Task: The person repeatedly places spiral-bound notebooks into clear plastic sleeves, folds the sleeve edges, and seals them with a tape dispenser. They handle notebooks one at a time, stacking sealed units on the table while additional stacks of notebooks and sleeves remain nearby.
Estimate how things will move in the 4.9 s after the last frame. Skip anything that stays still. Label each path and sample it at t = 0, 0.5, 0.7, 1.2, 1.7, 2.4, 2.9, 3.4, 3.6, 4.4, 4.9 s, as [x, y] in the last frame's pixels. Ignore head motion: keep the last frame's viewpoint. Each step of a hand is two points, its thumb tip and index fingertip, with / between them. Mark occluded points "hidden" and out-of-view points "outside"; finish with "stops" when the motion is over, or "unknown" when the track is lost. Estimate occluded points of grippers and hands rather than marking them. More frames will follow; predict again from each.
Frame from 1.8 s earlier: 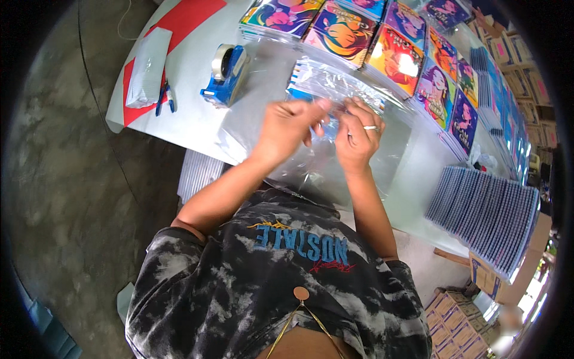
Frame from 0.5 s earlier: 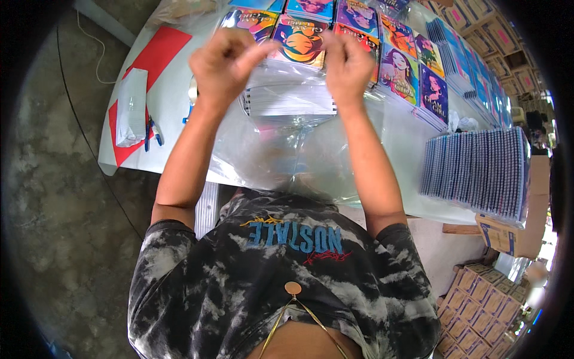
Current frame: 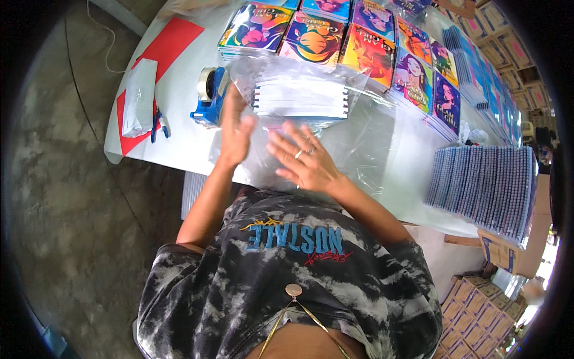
plastic-wrapped bundle of spiral notebooks: [300, 101] [303, 99] [305, 95] [300, 98] [297, 98] [296, 95] [298, 91] [294, 95] [293, 99] [552, 217] [533, 198]
left hand: [248, 110]/[236, 79] [293, 112]/[293, 95] [313, 115]/[309, 94] [287, 50]/[291, 53] [299, 106]/[311, 95] [200, 105]/[202, 111] [175, 102]/[181, 109] [294, 115]/[289, 135] [269, 131]/[255, 127] unknown
right hand: [280, 167]/[275, 142] [317, 87]/[334, 61] [325, 110]/[338, 86] [301, 118]/[296, 100] [311, 110]/[329, 89] [309, 112]/[309, 116] [309, 108]/[313, 113] [312, 114]/[300, 93] [299, 112]/[292, 81] unknown

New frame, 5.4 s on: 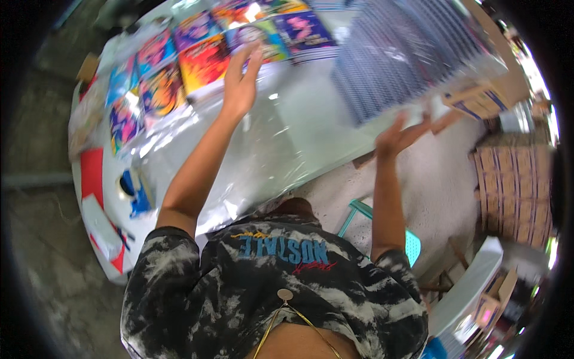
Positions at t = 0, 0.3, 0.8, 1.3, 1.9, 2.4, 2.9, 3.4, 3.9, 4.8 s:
dark purple spiral notebook: [303, 32] [303, 32] [303, 32] [308, 32] [205, 121] [214, 138] stops
notebook with orange headband girl cover: [163, 92] [163, 92] [163, 92] [162, 97] [125, 159] [203, 159] [203, 159] hidden hidden hidden
green Glam Girl notebook: [258, 42] [258, 42] [258, 42] [258, 42] [258, 42] [258, 44] [267, 42] [204, 148] hidden hidden
purple and teal Glam Girl notebook: [126, 120] [126, 120] [126, 120] [126, 120] [125, 122] [124, 123] [129, 127] [128, 166] [197, 162] hidden
red and yellow Glam Girl notebook: [205, 63] [205, 63] [205, 63] [205, 63] [205, 63] [205, 63] [205, 63] [205, 63] [205, 71] [195, 163]
violet Glam Girl notebook: [196, 30] [196, 30] [196, 30] [196, 30] hidden hidden hidden hidden hidden [183, 31]
clear plastic wrapping sheet: [238, 157] [209, 169] [212, 164] [222, 170] stops
left hand: [250, 55]/[247, 48] [134, 182]/[134, 175] [136, 151]/[129, 146] [183, 94]/[166, 92] [139, 157]/[133, 146] [141, 135]/[128, 118] [140, 118]/[131, 117] [137, 166]/[126, 155] [178, 162]/[175, 146] [123, 84]/[108, 84]
right hand: [399, 110]/[422, 100] [284, 165]/[289, 142] [287, 152]/[291, 142] [294, 42]/[307, 36] [232, 124]/[229, 120] [239, 62]/[251, 46] [244, 62]/[260, 53] [210, 121]/[197, 120] [223, 79]/[233, 79] [174, 52]/[182, 46]

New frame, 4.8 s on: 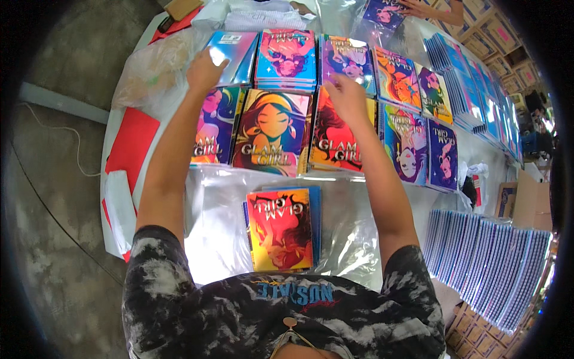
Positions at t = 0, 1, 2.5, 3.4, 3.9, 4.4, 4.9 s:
violet Glam Girl notebook: [348, 65] [219, 187] [290, 265] hidden hidden hidden hidden
blue and pink Glam Girl notebook: [286, 57] [390, 90] [288, 218] hidden hidden hidden hidden
notebook with blue gradient back cover: [229, 57] [218, 78] [291, 65] [244, 211] [244, 211] hidden hidden
orange and purple Glam Girl notebook: [397, 78] hidden [437, 105] [290, 222] [290, 225] [313, 230] hidden
yellow Glam Girl notebook with blue back: [434, 92] hidden hidden [435, 97] [441, 88] [273, 238] [277, 236]
left hand: [229, 62]/[209, 48] [229, 179]/[227, 160] [283, 58]/[283, 50] [296, 240]/[287, 215] [288, 240]/[278, 215] [262, 231]/[245, 213] [261, 232]/[259, 211]
right hand: [323, 82]/[332, 78] [426, 122]/[425, 97] [450, 101]/[456, 94] [442, 114]/[451, 122] [456, 115]/[458, 110] [314, 220]/[311, 211] [294, 234]/[315, 206]

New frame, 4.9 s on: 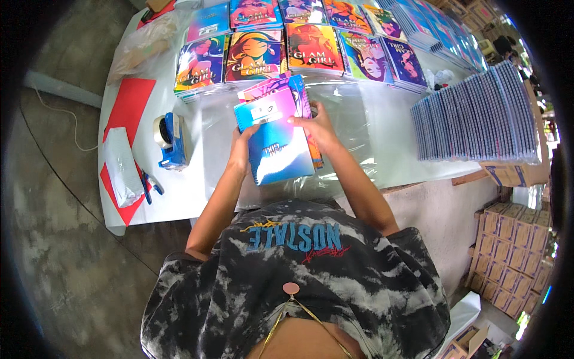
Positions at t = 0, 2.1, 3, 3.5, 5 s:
left hand: [258, 128]/[253, 121] [267, 142]/[261, 157] [249, 127]/[238, 119] [221, 143]/[205, 137] [211, 143]/[205, 139]
right hand: [290, 121]/[303, 105] [299, 139]/[308, 154] [312, 126]/[318, 118] [350, 137]/[357, 130] [355, 176]/[351, 175]

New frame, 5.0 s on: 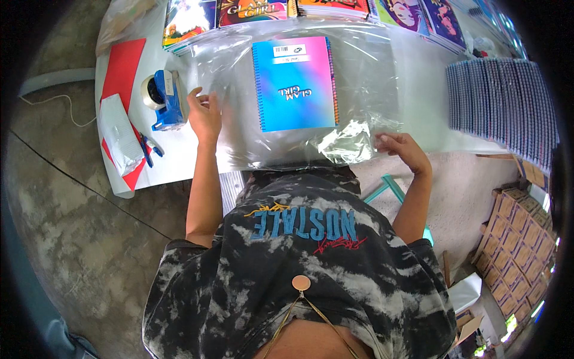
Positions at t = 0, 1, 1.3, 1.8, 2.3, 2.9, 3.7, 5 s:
stack of assorted spiral notebooks: [295, 83] [295, 83] [295, 83] [296, 92] [298, 90] [313, 84] [304, 89] [311, 82]
clear plastic wrapping sheet: [294, 99] [298, 100] [298, 97] [309, 95] [306, 97] [321, 91] [306, 91] [309, 88]
left hand: [213, 95]/[206, 92] [207, 111]/[221, 114] [240, 96]/[239, 102] [304, 99]/[299, 100] [265, 39]/[254, 29] outside [288, 81]/[279, 59] [156, 119]/[167, 118]
right hand: [382, 137]/[377, 134] [392, 102]/[381, 100] [376, 77]/[367, 79] [310, 86]/[310, 95] [291, 93]/[302, 95] [308, 86]/[320, 91] [299, 88]/[304, 89] [308, 92]/[292, 63]

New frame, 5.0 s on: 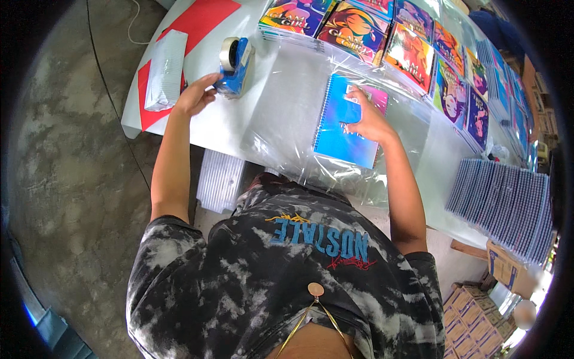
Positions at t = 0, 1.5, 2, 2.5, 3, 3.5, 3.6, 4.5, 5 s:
stack of assorted spiral notebooks: [351, 121] [359, 103] [357, 107] [356, 98] stops
clear plastic wrapping sheet: [348, 126] [358, 107] [357, 117] [353, 110] [361, 106] [358, 103] stops
left hand: [210, 77]/[219, 83] [345, 79]/[347, 66] [312, 79]/[296, 44] [330, 98]/[323, 71] [360, 114]/[371, 97] [361, 74]/[356, 33] [367, 60]/[370, 19] [257, 82]/[252, 70] [206, 96]/[215, 99]
right hand: [347, 127]/[347, 98] [390, 107]/[401, 93] [388, 158]/[393, 149] [356, 103]/[356, 83] [393, 98]/[425, 88] [361, 118]/[365, 96] [359, 118]/[363, 96] [363, 119]/[362, 121] [366, 115]/[365, 124]

